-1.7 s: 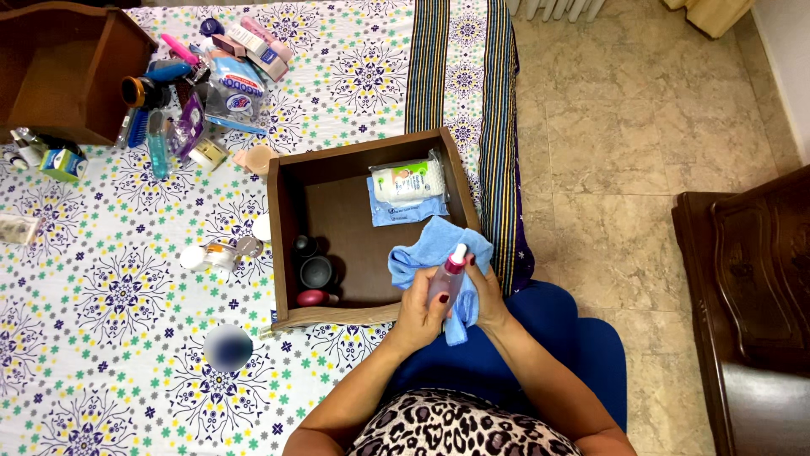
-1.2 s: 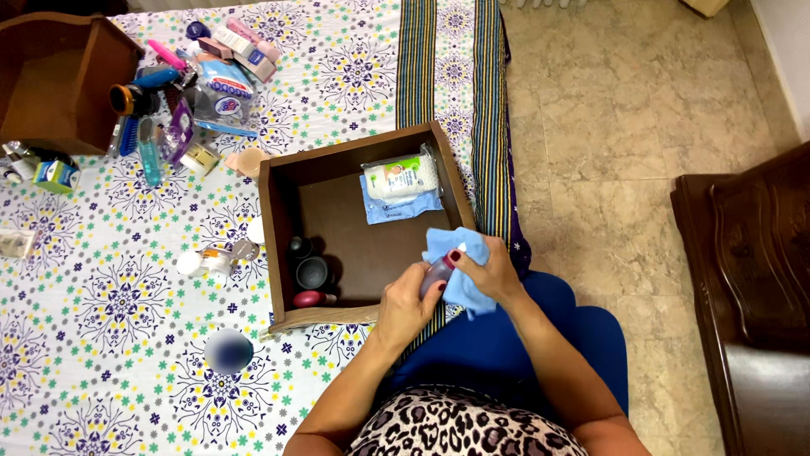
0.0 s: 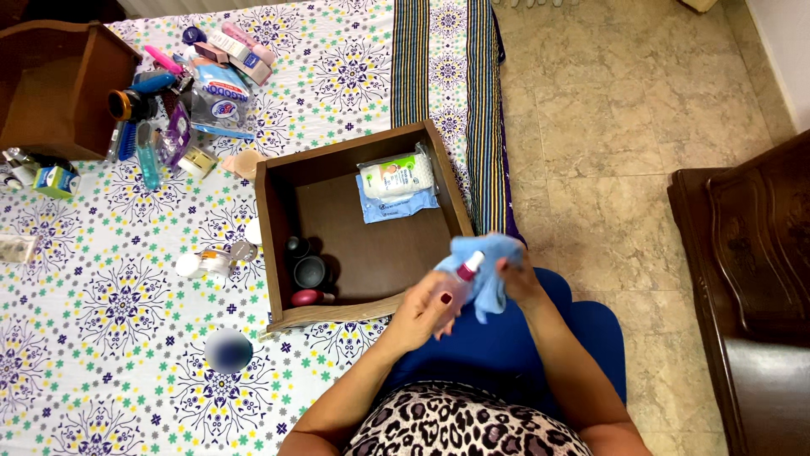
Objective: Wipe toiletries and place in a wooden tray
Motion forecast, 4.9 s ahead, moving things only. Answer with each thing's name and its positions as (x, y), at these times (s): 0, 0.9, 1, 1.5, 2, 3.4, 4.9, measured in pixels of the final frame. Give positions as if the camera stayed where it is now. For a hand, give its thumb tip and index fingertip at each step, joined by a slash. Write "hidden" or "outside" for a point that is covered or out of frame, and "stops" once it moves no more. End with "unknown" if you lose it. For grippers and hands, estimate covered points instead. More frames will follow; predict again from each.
pink spray bottle: (457, 285) (442, 267) (443, 267) (447, 268) (443, 273) (449, 275) (457, 268)
light blue cloth: (486, 269) (460, 293) (456, 294) (457, 292) (456, 293) (473, 283) (459, 273)
left hand: (444, 291)/(460, 295) (447, 287)/(438, 265) (448, 288)/(440, 266) (451, 289)/(444, 264) (449, 291)/(439, 267) (455, 295)/(447, 271) (455, 286)/(453, 270)
right hand: (484, 283)/(491, 291) (449, 286)/(470, 264) (448, 288)/(462, 269) (464, 277)/(464, 263) (461, 275)/(457, 264) (467, 262)/(466, 254) (464, 276)/(465, 268)

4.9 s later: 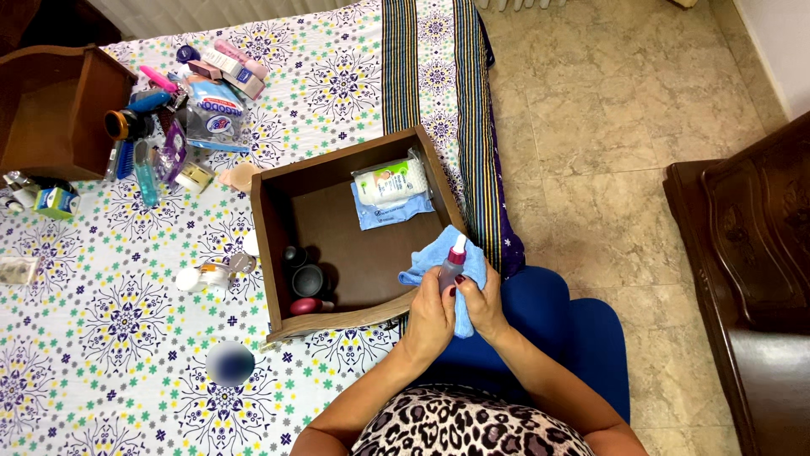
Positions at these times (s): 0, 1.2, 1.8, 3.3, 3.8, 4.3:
pink spray bottle: (452, 267) (451, 267) (427, 273) (435, 289) (409, 283) (357, 280)
light blue cloth: (453, 272) (459, 268) (474, 324) (486, 319) stops
left hand: (450, 286)/(448, 270) (448, 283)/(446, 270) (417, 271)/(432, 270) (438, 299)/(436, 278) (403, 289)/(395, 270) (329, 281)/(325, 267)
right hand: (459, 275)/(460, 268) (466, 257)/(460, 258) (465, 301)/(465, 281) (454, 288)/(439, 275) (424, 271)/(420, 279) (376, 272)/(369, 264)

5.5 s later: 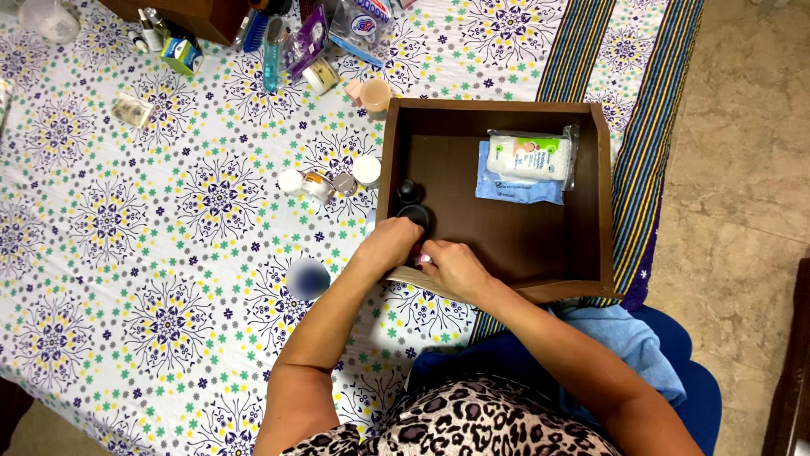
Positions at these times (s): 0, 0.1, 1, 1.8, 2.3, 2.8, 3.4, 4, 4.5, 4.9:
pink spray bottle: (421, 258) (418, 257) hidden hidden hidden hidden (397, 256) stops
left hand: (405, 251)/(413, 241) (403, 246)/(412, 240) (422, 240)/(425, 232) (427, 244)/(426, 230) (463, 246)/(436, 234) (457, 255)/(444, 237) (347, 269)/(350, 255) (351, 284)/(352, 270) (371, 280)/(356, 245) (356, 275)/(336, 253)
right hand: (423, 265)/(427, 258) (417, 264)/(424, 257) (434, 226)/(433, 208) (473, 226)/(471, 210) (491, 266)/(492, 255) (495, 264)/(495, 254) (494, 269)/(495, 258) stops

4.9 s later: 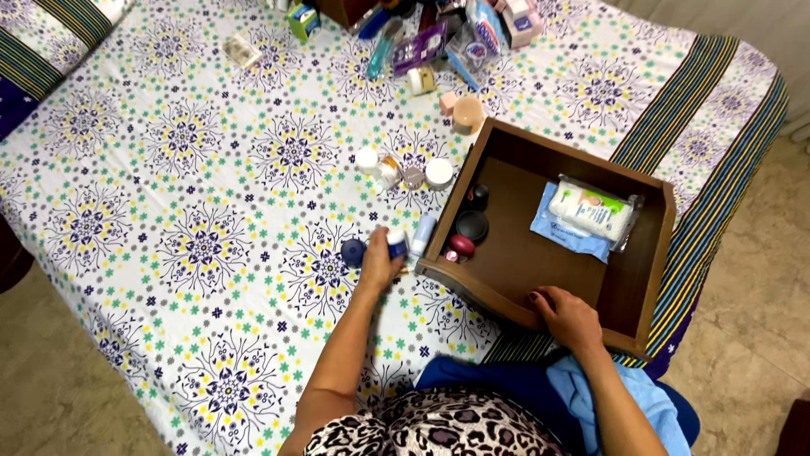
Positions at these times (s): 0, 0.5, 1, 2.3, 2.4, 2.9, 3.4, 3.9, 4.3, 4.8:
pale blue deodorant stick: (424, 233) (424, 233) hidden (562, 288) (577, 287) (578, 289) (586, 288) (553, 271) (521, 177) (510, 166)
small blue jar with white lid: (396, 244) (403, 231) (411, 235) stops
left hand: (403, 261)/(391, 236) (403, 237)/(399, 221) (434, 227)/(436, 220) (575, 283)/(569, 275) (587, 292)/(576, 278) (583, 282)/(580, 261) (576, 272)/(573, 262) (559, 276)/(564, 241) (514, 185)/(530, 165) (504, 159)/(509, 156)
right hand: (533, 297)/(535, 289) (535, 297)/(536, 289) (536, 296)/(537, 290) (594, 319)/(596, 290) (605, 320)/(609, 293) (598, 326)/(607, 304) (605, 323)/(622, 295) (574, 307)/(577, 288) (558, 305)/(563, 290) (555, 303)/(560, 293)

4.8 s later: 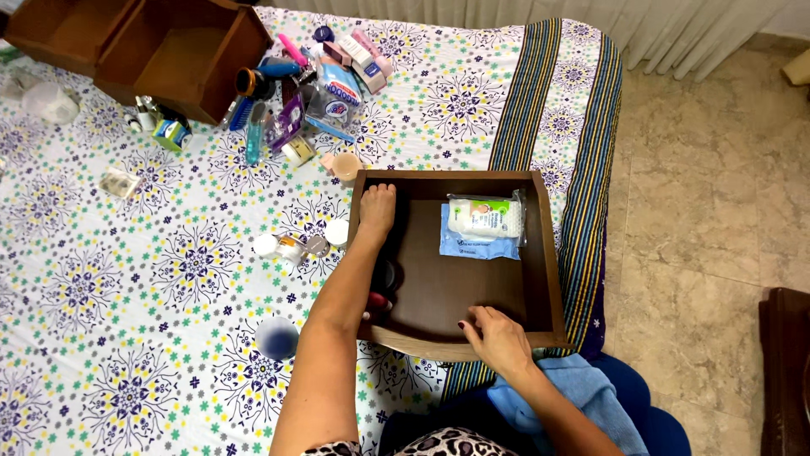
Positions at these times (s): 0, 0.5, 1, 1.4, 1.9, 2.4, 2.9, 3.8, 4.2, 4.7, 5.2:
small blue jar with white lid: (330, 301) (330, 301) (330, 301) (330, 301) (337, 300) (334, 312) (305, 307) (322, 313) stops
slim clear vial with white cap: (326, 349) (326, 349) (326, 349) hidden hidden hidden hidden hidden (390, 322) (444, 313) (450, 319)
left hand: (387, 198)/(390, 195) (391, 219)/(389, 214) (430, 352)/(426, 346) (360, 347)/(360, 344) (348, 299)/(332, 297) (344, 313)/(326, 303) (299, 306)/(292, 292) (330, 349)/(330, 346) (383, 330)/(391, 317) (446, 323)/(439, 304) (451, 328)/(445, 313)
right hand: (463, 324)/(467, 312) (460, 325)/(468, 316) (445, 350)/(455, 348) (433, 363)/(442, 342) (433, 364)/(442, 342) (433, 363)/(441, 342) (437, 362)/(442, 340) (432, 363)/(444, 342) (426, 359)/(447, 346) (455, 316)/(449, 299) (463, 312)/(455, 305)

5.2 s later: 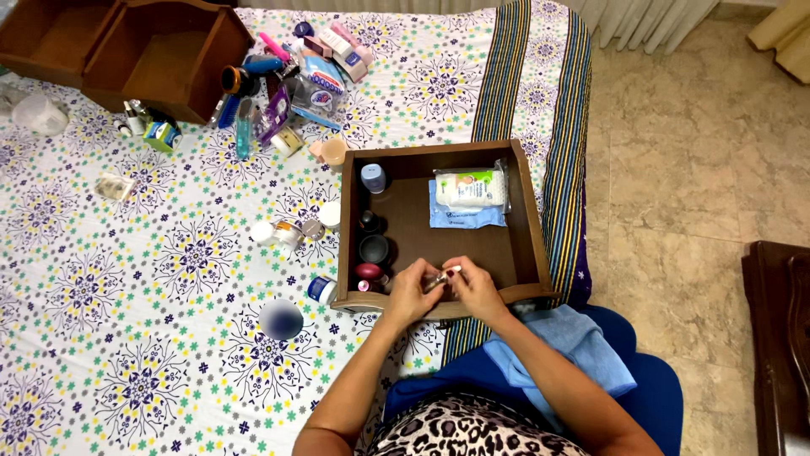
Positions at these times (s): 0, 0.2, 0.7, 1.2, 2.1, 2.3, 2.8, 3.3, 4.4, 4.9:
slim clear vial with white cap: (442, 277) (446, 267) (390, 192) (382, 191) (369, 190) stops
left hand: (443, 285)/(436, 271) (444, 280)/(447, 258) (389, 195)/(385, 183) (377, 187)/(380, 187) (381, 208)/(375, 202) (364, 244)/(357, 242) (355, 289)/(356, 286) (300, 262)/(289, 256) (336, 161)/(329, 138) (338, 169)/(337, 144)
right hand: (453, 270)/(445, 265) (451, 271)/(449, 256) (447, 281)/(445, 263) (445, 280)/(443, 264) (443, 284)/(441, 266) (443, 284)/(441, 267) (437, 291)/(437, 274) (434, 297)/(435, 280) (432, 297)/(433, 285) (429, 300)/(430, 286)

